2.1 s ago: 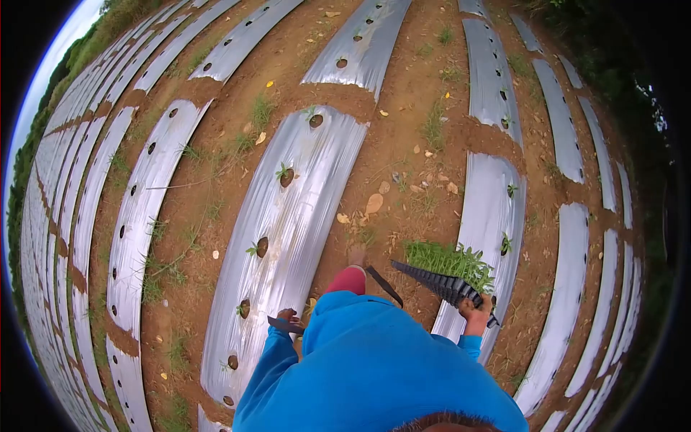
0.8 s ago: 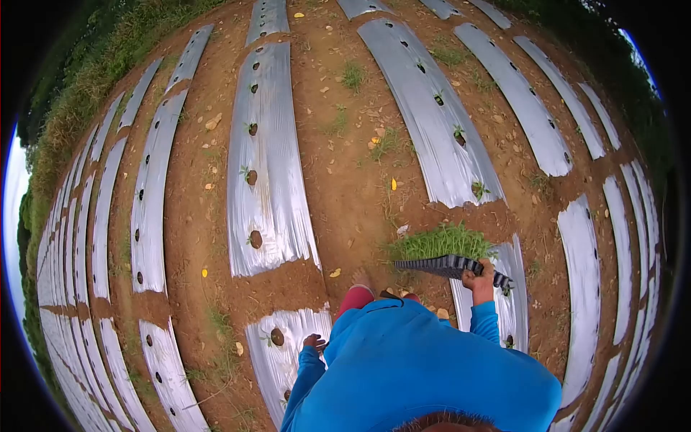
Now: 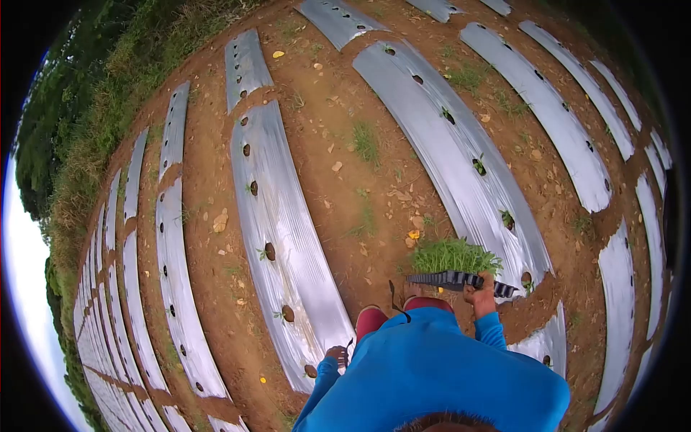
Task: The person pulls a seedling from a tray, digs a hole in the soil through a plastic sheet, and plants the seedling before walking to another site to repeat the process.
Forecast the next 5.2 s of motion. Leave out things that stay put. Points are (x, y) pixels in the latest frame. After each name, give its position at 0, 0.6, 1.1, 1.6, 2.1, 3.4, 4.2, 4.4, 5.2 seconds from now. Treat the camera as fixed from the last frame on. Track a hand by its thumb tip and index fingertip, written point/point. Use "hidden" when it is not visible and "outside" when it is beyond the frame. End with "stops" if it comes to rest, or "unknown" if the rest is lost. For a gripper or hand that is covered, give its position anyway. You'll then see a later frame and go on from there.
black seedling tray: (458, 270) (383, 127) (332, 80) (315, 59) (298, 51) (333, 87) (344, 85) stops
left hand: (342, 346)/(345, 347) (287, 210)/(292, 213) (271, 151)/(275, 155) (278, 122)/(283, 124) (283, 94)/(284, 97) (336, 105)/(338, 107) (348, 99)/(349, 100) stops
right hand: (481, 273)/(482, 276) (395, 114)/(399, 118) (339, 59)/(342, 60) (316, 44)/(319, 45) (298, 36)/(300, 36) (348, 91)/(349, 92) (361, 102)/(365, 99) stops

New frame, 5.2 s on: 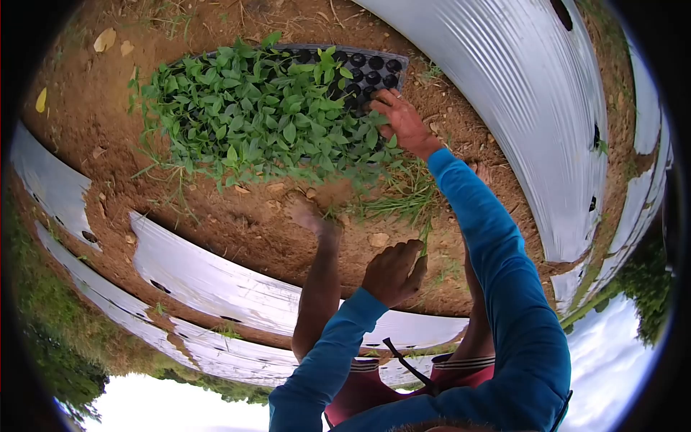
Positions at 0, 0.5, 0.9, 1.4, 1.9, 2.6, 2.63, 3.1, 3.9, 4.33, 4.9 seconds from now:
single green seedling: (370, 121) (489, 196) (474, 265) (568, 200) (581, 172) (578, 169) (579, 171) (586, 169) (580, 176) (581, 166) (581, 169)
left hand: (422, 262)/(420, 247) (392, 267)/(392, 260) (451, 134)/(448, 116) (579, 42)/(573, 19) (574, 49)/(563, 15) (569, 52)/(548, 21) (570, 52)/(551, 25) (568, 51)/(550, 15) (558, 56)/(554, 43) (559, 53)/(548, 32) (557, 53)/(542, 16)
right hand: (386, 122)/(375, 105) (487, 205)/(476, 200) (473, 312)/(468, 291) (570, 238)/(568, 215) (589, 207)/(583, 200) (587, 199)/(580, 193) (588, 200)/(581, 195) (595, 195)/(586, 193) (590, 202)/(583, 200) (592, 194)/(581, 188) (587, 185)/(578, 178)

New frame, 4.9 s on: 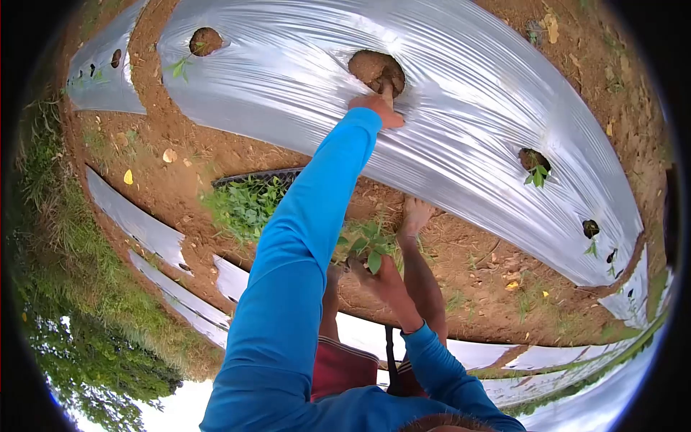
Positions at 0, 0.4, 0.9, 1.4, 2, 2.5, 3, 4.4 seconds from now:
single green seedling: (368, 247) (427, 138) (373, 75) stops
left hand: (396, 119)/(384, 79) (386, 118)/(376, 93) (386, 115)/(377, 103) (394, 111)/(383, 99) (393, 129)/(367, 120) (388, 114)/(380, 105) (400, 114)/(384, 104) (359, 115)/(335, 83)
right hand: (357, 263)/(359, 256) (405, 147)/(406, 141) (382, 86)/(382, 74) (385, 87)/(381, 77) (390, 89)/(384, 76) (384, 89)/(381, 79) (379, 87)/(380, 81) (385, 89)/(382, 74)

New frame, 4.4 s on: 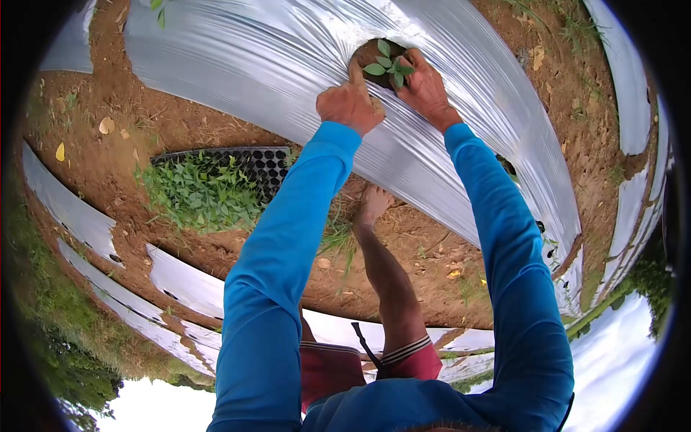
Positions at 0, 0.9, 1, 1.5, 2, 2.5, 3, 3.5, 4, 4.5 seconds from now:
left hand: (371, 99)/(350, 59) (382, 113)/(365, 99) (387, 113)/(376, 107) (403, 117)/(395, 99) (408, 120)/(385, 85) (406, 120)/(387, 85) (398, 106)/(373, 72) (393, 133)/(386, 104) (325, 315)/(324, 304) (298, 317)/(300, 312)
right hand: (397, 79)/(399, 63) (395, 73)/(399, 59) (392, 74)/(397, 58) (397, 82)/(401, 68) (415, 76)/(416, 36) (406, 83)/(405, 58) (396, 82)/(397, 59) (419, 97)/(422, 83) (329, 191)/(329, 180) (281, 201)/(284, 194)

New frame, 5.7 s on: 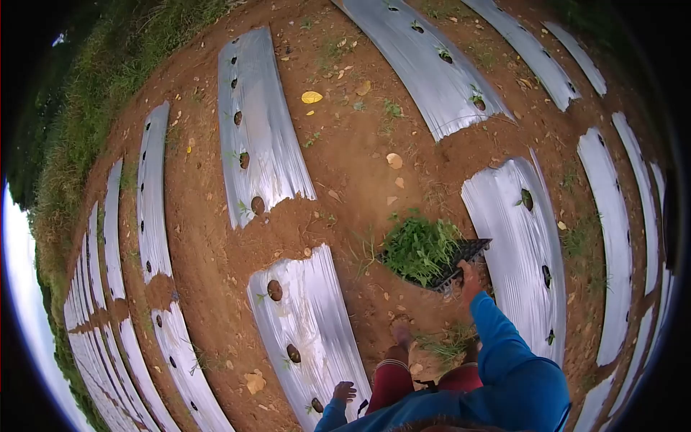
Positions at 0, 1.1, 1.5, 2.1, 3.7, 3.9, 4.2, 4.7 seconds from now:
black seedling tray: (430, 254) (422, 79) (372, 35) (335, 5) outside outside outside outside
left hand: (349, 382)/(353, 383) (293, 241)/(296, 247) (248, 96)/(251, 103) (255, 65)/(256, 73) (256, 7)/(260, 7) (238, 4)/(241, 5) outside (236, 8)/(239, 8)
right hand: (462, 264)/(460, 268) (438, 70)/(441, 77) (407, 28)/(406, 29) outside outside outside outside outside

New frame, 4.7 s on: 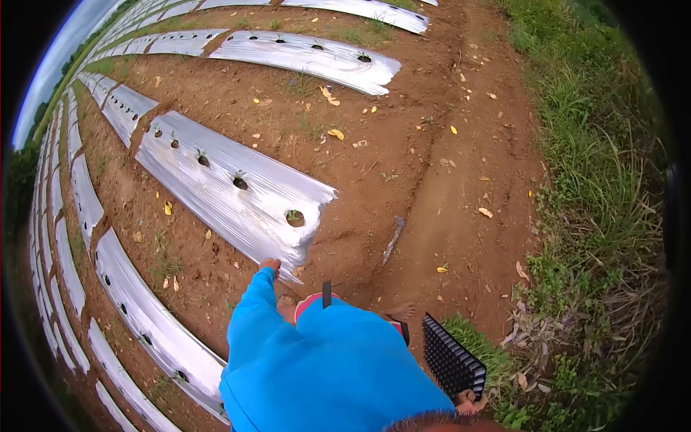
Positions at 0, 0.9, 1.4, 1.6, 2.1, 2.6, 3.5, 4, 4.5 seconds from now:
black seedling tray: (459, 356) (552, 213) (547, 163) (541, 137) (523, 79) (505, 45) (464, 9) outside outside
left hand: (278, 261)/(278, 267) (430, 202)/(427, 206) (434, 151)/(431, 151) (433, 158)/(431, 160) (454, 95)/(455, 101) (444, 57)/(440, 59) (449, 50)/(449, 55) outside/(392, 1) outside/(369, 3)
right hand: (486, 397)/(477, 404) (585, 229)/(583, 237) (573, 170)/(574, 175) (563, 145)/(565, 146) (545, 80)/(548, 86) (522, 44)/(525, 47) (476, 4)/(477, 5) outside outside

